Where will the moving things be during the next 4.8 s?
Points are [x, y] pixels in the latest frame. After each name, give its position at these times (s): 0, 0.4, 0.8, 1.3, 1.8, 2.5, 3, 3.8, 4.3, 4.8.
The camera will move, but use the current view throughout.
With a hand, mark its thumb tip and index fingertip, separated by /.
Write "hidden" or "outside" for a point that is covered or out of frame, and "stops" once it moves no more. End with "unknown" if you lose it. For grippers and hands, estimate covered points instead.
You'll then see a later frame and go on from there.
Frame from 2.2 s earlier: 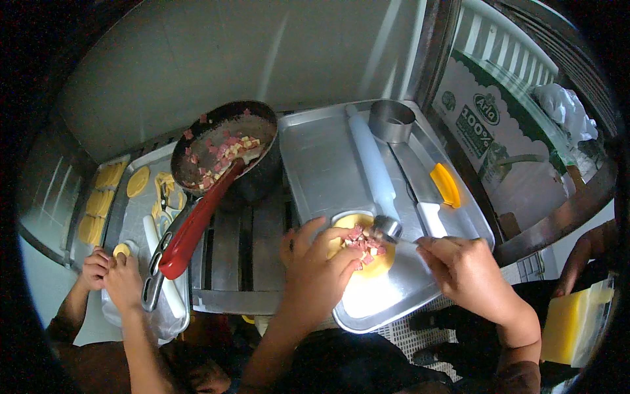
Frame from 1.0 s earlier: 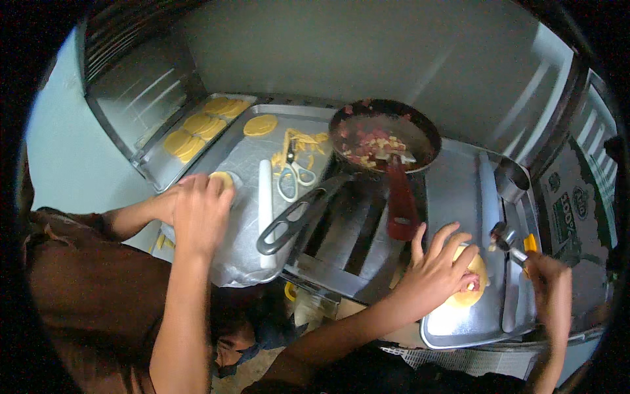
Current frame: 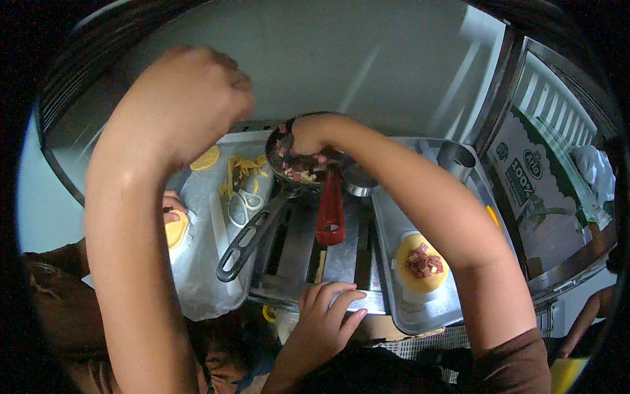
metal measuring cup set: [352, 174] [349, 149] stops
small yellow bit of filling: [417, 206] [417, 206] [418, 207] [452, 370] hidden hidden hidden hidden hidden hidden
left hand: [363, 313]/[361, 297] [358, 319]/[356, 299] [379, 314]/[380, 296] [387, 288]/[388, 267] [383, 267]/[383, 249] [388, 266]/[388, 258] [376, 277]/[379, 262] [324, 347]/[320, 336] [412, 276]/[408, 248] [424, 302]/[429, 289]
right hand: [297, 159]/[309, 157] [393, 135]/[399, 135] [417, 212]/[421, 207] [486, 370]/[469, 350] [476, 309]/[471, 293] [457, 263]/[450, 253] [458, 245]/[450, 230] [460, 348]/[449, 344] [444, 273]/[444, 255] [448, 294]/[446, 285]

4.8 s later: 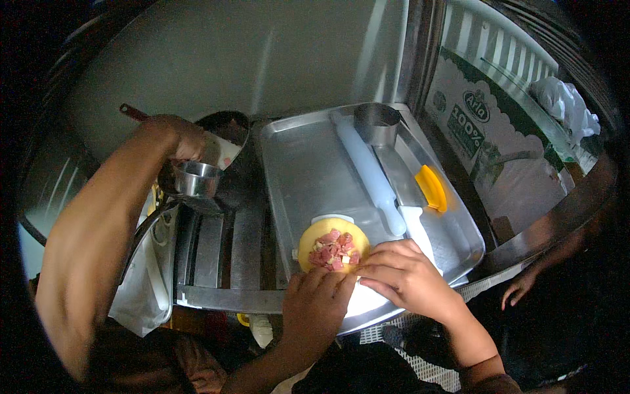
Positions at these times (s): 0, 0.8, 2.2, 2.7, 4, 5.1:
white dumpling press with filled yellow dough: [333, 250] [333, 249] [339, 261] [342, 265] [346, 264] [340, 254]
left hand: [348, 295]/[350, 279] [335, 305]/[347, 280] [301, 242]/[295, 215] [343, 315]/[307, 266] [341, 317]/[304, 273] [289, 272]/[309, 256]
right hand: [370, 284]/[366, 274] [379, 289]/[361, 279] [373, 234]/[370, 214] [319, 210]/[343, 216] [326, 208]/[347, 218] [373, 201]/[354, 218]

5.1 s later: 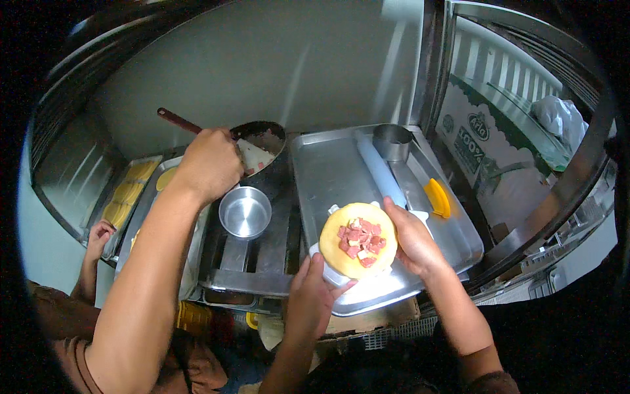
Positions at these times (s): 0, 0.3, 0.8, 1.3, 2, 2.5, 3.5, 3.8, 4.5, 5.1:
white dumpling press with filled yellow dough: [357, 241] [359, 238] [349, 238] [344, 235] [356, 240] [365, 247] [358, 261] [357, 262] [381, 265] [383, 262]
left hand: [314, 252]/[331, 243] [318, 248]/[332, 240] [327, 248]/[334, 240] [338, 249]/[333, 236] [353, 257]/[347, 244] [361, 264]/[357, 250] [357, 288]/[344, 264] [361, 294]/[345, 270] [376, 293]/[351, 263] [381, 292]/[348, 265]
right hand: [387, 197]/[370, 214] [389, 197]/[380, 211] [370, 211]/[379, 209] [355, 238]/[368, 218] [361, 239]/[382, 219] [370, 240]/[391, 227] [359, 279]/[387, 256] [364, 273]/[391, 260] [388, 281]/[414, 258] [389, 270]/[411, 252]

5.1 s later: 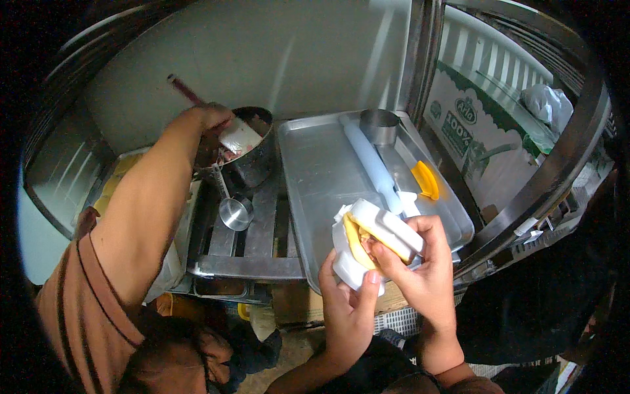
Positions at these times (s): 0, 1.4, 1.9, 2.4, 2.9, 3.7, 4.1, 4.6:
white dumpling press with filled yellow dough: [371, 242] [359, 251] [357, 243] [383, 246] [378, 289] [388, 308] [378, 314] [344, 331]
left hand: [371, 273]/[336, 247] [355, 274]/[331, 250] [362, 283]/[340, 226] [353, 280]/[300, 220] [359, 303]/[347, 264] [372, 326]/[359, 283] [385, 333]/[340, 286] [351, 326]/[320, 309]
right hand: [377, 250]/[400, 231] [362, 310]/[378, 245] [364, 306]/[376, 239] [402, 298]/[397, 229] [372, 321]/[399, 239] [387, 287]/[408, 263] [377, 327]/[381, 272] [349, 355]/[350, 292]

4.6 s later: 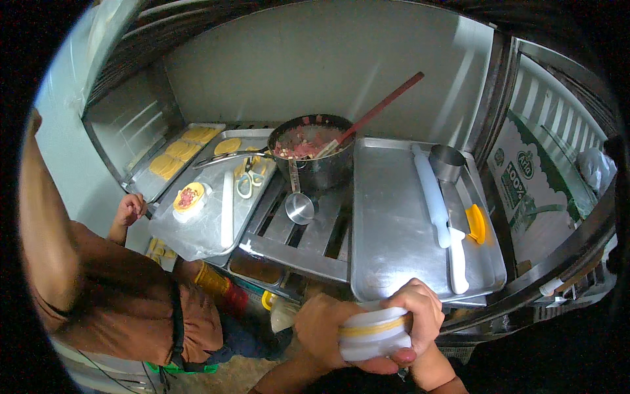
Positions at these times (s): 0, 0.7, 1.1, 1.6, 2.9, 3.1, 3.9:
white dumpling press with filled yellow dough: [374, 333] [373, 330] [374, 344] [354, 335] [446, 348] [467, 335] [463, 283]
left hand: [380, 331]/[360, 309] [400, 357]/[364, 309] [398, 363]/[365, 314] [380, 356]/[347, 308] [438, 367]/[436, 327] [474, 346]/[473, 318] [479, 291]/[468, 273]
right hand: [373, 353]/[391, 300] [377, 348]/[395, 299] [387, 375]/[403, 313] [374, 348]/[386, 307] [511, 332]/[479, 311] [529, 320]/[491, 304] [494, 277]/[488, 261]

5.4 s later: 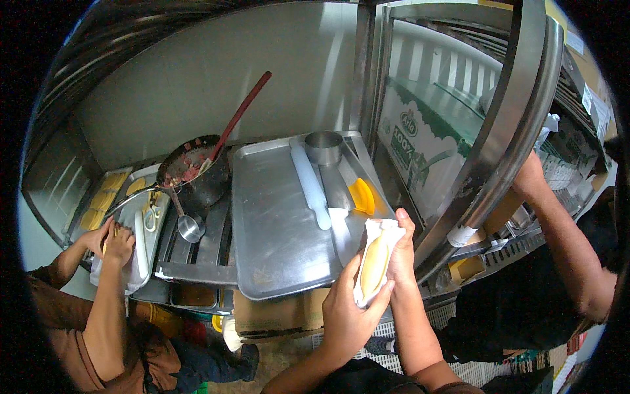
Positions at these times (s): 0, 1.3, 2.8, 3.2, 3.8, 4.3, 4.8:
white dumpling press with filled yellow dough: [375, 263] [348, 265] [292, 235] [290, 241] [285, 242] [286, 242] [277, 235]
left hand: [385, 286]/[357, 257] [340, 268]/[339, 254] [284, 237]/[289, 237] [281, 241]/[289, 238] [282, 244]/[288, 239] [282, 244]/[289, 239] [277, 238]/[280, 237]
right hand: [401, 208]/[371, 216] [371, 208]/[344, 222] [291, 229]/[295, 223] [287, 232]/[294, 230] [287, 232]/[297, 232] [290, 232]/[299, 232] [277, 231]/[290, 222]

